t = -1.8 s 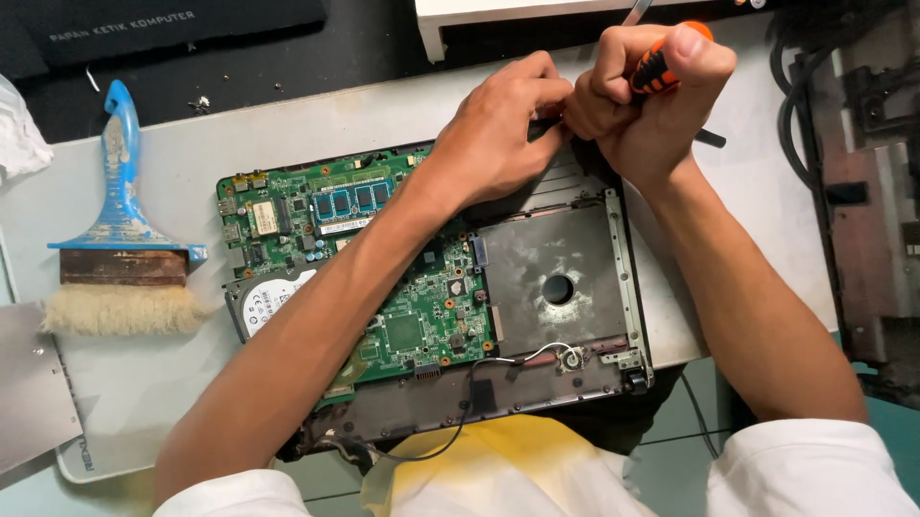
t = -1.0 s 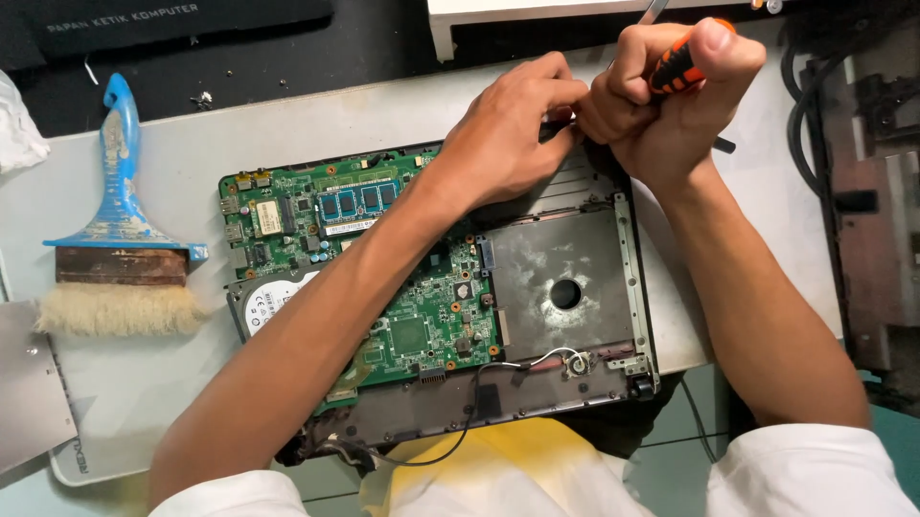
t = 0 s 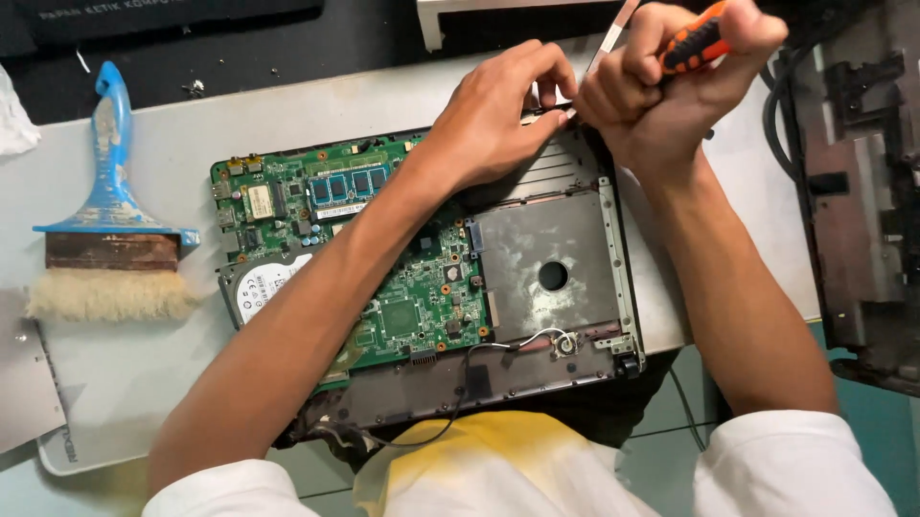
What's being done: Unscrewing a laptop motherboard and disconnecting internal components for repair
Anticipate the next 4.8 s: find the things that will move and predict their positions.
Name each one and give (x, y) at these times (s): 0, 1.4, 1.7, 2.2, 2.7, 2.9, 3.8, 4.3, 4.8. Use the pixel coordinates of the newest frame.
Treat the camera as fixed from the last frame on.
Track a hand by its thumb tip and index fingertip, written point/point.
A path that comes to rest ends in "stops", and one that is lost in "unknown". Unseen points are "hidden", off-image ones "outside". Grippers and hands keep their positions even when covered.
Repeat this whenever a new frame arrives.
orange and black screwdriver: (690, 47) (638, 61) (627, 51) outside (693, 40) (673, 52) (765, 19) (749, 18) (661, 62)
left hand: (558, 114)/(562, 93) (562, 119)/(564, 107) (567, 122)/(564, 105) (547, 110)/(568, 99) (562, 121)/(573, 107) (560, 123)/(566, 103) (537, 80)/(549, 65) (554, 112)/(563, 119) (552, 126)/(561, 108)
right hand: (749, 10)/(667, 77) (655, 39)/(622, 98) (615, 52)/(602, 104) outside/(805, 27) (731, 6)/(671, 58) (695, 27)/(652, 72) outside/(732, 47) outside/(717, 48) (698, 22)/(639, 86)

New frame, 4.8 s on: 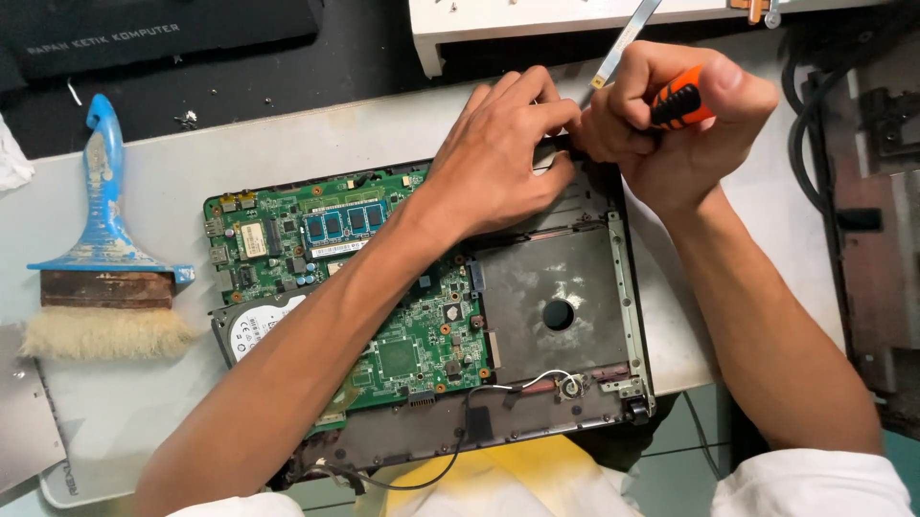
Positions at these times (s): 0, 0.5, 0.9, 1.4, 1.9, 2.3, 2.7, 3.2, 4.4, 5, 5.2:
orange and black screwdriver: (676, 103) (664, 110) (650, 108) (645, 116) (917, 48) outside outside outside (725, 22) (828, 1) (810, 19)
small metal screwdriver bit: hidden hidden hidden hidden hidden hidden hidden hidden (646, 132) (608, 75) (442, 77)
left hand: (559, 157)/(569, 138) (558, 159)/(566, 140) (560, 160)/(571, 136) (557, 161)/(575, 131) (566, 162)/(597, 130) (578, 161)/(598, 148) (575, 156)/(597, 144) (569, 153)/(597, 138) (621, 140)/(623, 122) (566, 99)/(544, 103) (431, 88)/(404, 80)
right hand: (718, 64)/(652, 125) (692, 83)/(640, 134) (680, 73)/(637, 136) (665, 89)/(634, 147) outside/(874, 65) outside outside outside/(882, 60) outside outside (771, 50)/(751, 53)

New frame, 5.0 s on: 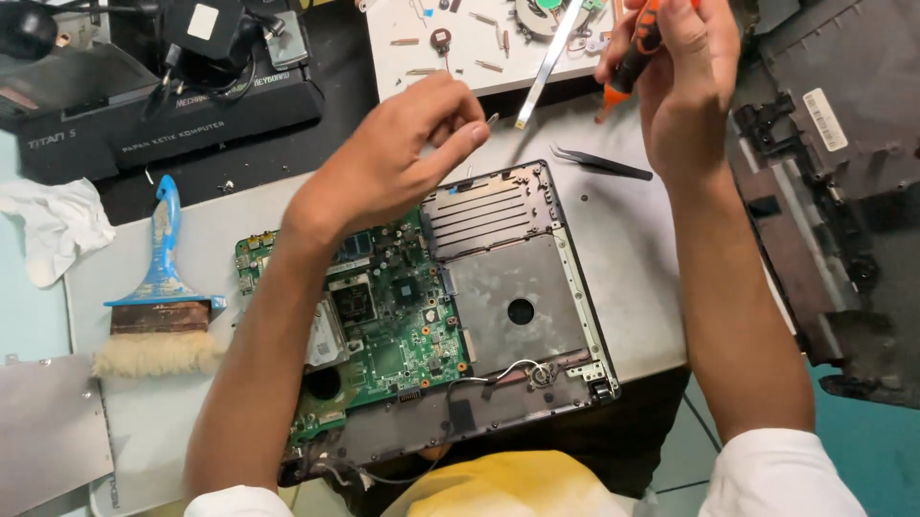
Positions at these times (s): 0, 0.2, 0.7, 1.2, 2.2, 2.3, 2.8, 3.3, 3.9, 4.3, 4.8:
orange and black screwdriver: (635, 57) (638, 70) (622, 162) (592, 119) (578, 102) (578, 104) (585, 111) (647, 139) (627, 121) (625, 113) (625, 108)
small metal screwdriver bit: (492, 119) (403, 140) hidden hidden hidden hidden hidden hidden (402, 176) stops
small metal screwdriver bit: (469, 172) (469, 172) (469, 172) (469, 172) (505, 149) (505, 151) (504, 149) (599, 206) (547, 182) (545, 173) (536, 163)
left hand: (477, 140)/(466, 146) (397, 150)/(379, 147) (422, 165)/(405, 159) (465, 159)/(471, 141) (498, 159)/(504, 150) (494, 157)/(501, 149) (496, 154)/(502, 151) (508, 163)/(511, 136) (525, 183)/(546, 167) (529, 188)/(539, 175) (525, 181)/(523, 173)
right hand: (679, 6)/(641, 3) (620, 93)/(610, 97) (617, 185)/(639, 181) (586, 111)/(593, 113) (597, 92)/(575, 85) (603, 92)/(579, 84) (604, 123)/(580, 99) (645, 138)/(642, 123) (647, 101)/(631, 93) (644, 94)/(629, 91) (645, 89)/(632, 81)

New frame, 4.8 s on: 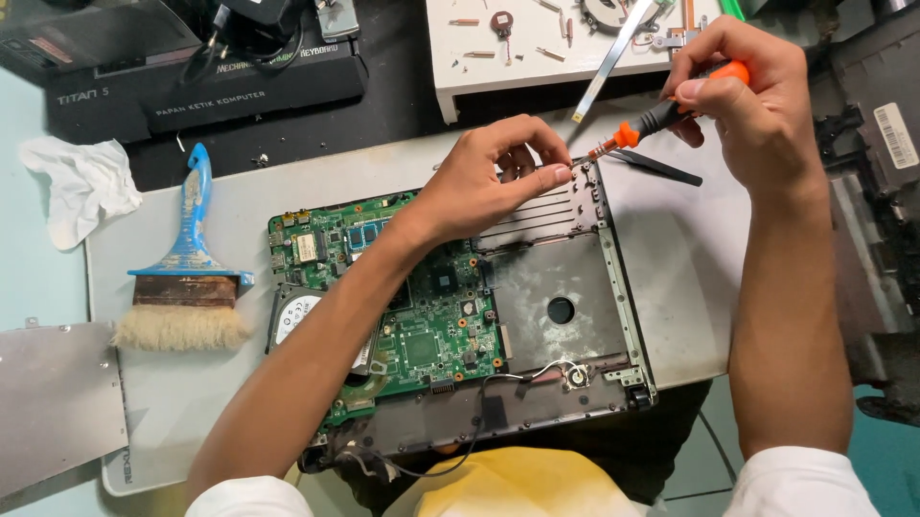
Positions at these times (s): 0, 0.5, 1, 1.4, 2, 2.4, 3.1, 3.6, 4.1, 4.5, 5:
orange and black screwdriver: (673, 109) (668, 104) (658, 104) (649, 100) (656, 108) (655, 112) (637, 126) (639, 120) (652, 97) (646, 96) (549, 94)
small metal screwdriver bit: (579, 159) (572, 150) (562, 141) (553, 131) (556, 140) (576, 159) (575, 173) (576, 169) (558, 137) (439, 40) (466, 59)
left hand: (567, 178)/(565, 169) (556, 163)/(560, 159) (549, 154)/(545, 158) (542, 143)/(541, 148) (547, 153)/(545, 154) (549, 185)/(553, 167) (546, 193)/(550, 174) (545, 190)/(548, 173) (537, 147)/(534, 143) (437, 49)/(438, 42) (427, 56)/(439, 43)
right hand: (696, 91)/(683, 81) (689, 89)/(678, 77) (675, 110)/(675, 78) (646, 126)/(667, 96) (635, 115)/(659, 65) (636, 111)/(661, 90) (614, 127)/(638, 112) (626, 116)/(635, 87) (668, 85)/(675, 64) (650, 88)/(660, 70) (546, 118)/(556, 80)

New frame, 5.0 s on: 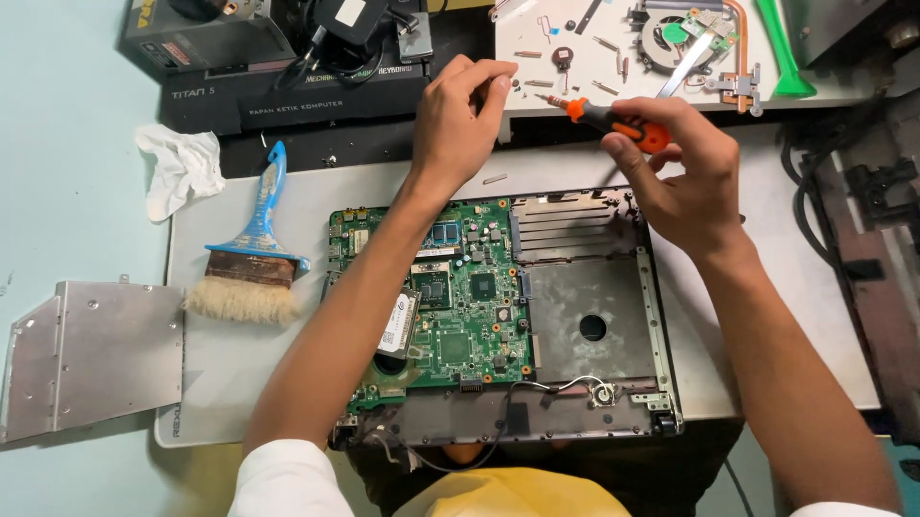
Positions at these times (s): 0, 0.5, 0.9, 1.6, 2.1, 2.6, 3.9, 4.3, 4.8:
orange and black screwdriver: (612, 121) (597, 125) (624, 115) (631, 126) (636, 128) (629, 141) (690, 152) (677, 145) (665, 143)
small metal screwdriver bit: hidden hidden hidden (552, 121) (557, 126) (559, 139) (621, 198) stops
left hand: (502, 80)/(514, 70) (499, 92)/(508, 80) (524, 108)/(528, 98) (543, 124)/(542, 125) (543, 126)/(544, 127) (546, 136)/(542, 139) (589, 214)/(604, 195) stops
right hand: (607, 142)/(621, 108) (595, 146)/(602, 116) (618, 133)/(631, 105) (631, 135)/(637, 114) (634, 136)/(640, 116) (632, 153)/(626, 131) (674, 158)/(689, 142) (648, 153)/(670, 119) (657, 157)/(656, 97)

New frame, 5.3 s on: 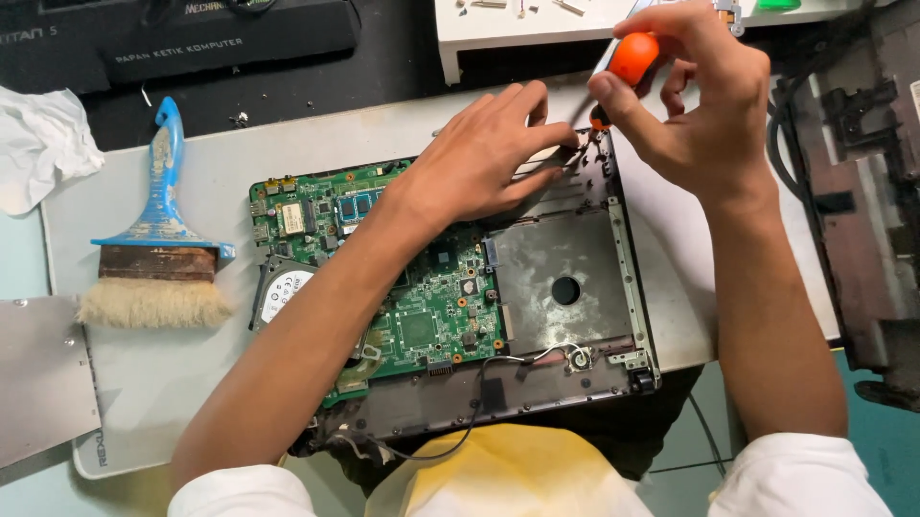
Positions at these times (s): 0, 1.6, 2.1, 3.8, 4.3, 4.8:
left hand: (553, 169)/(563, 143) (594, 120)/(586, 85) (598, 113)/(604, 96) (593, 125)/(609, 97) (611, 138)/(611, 93) (566, 126)/(612, 94)
right hand: (600, 79)/(632, 26) (573, 65)/(581, 19) (594, 60)/(642, 19) (593, 56)/(637, 25) (599, 45)/(643, 13) (611, 76)/(632, 53)

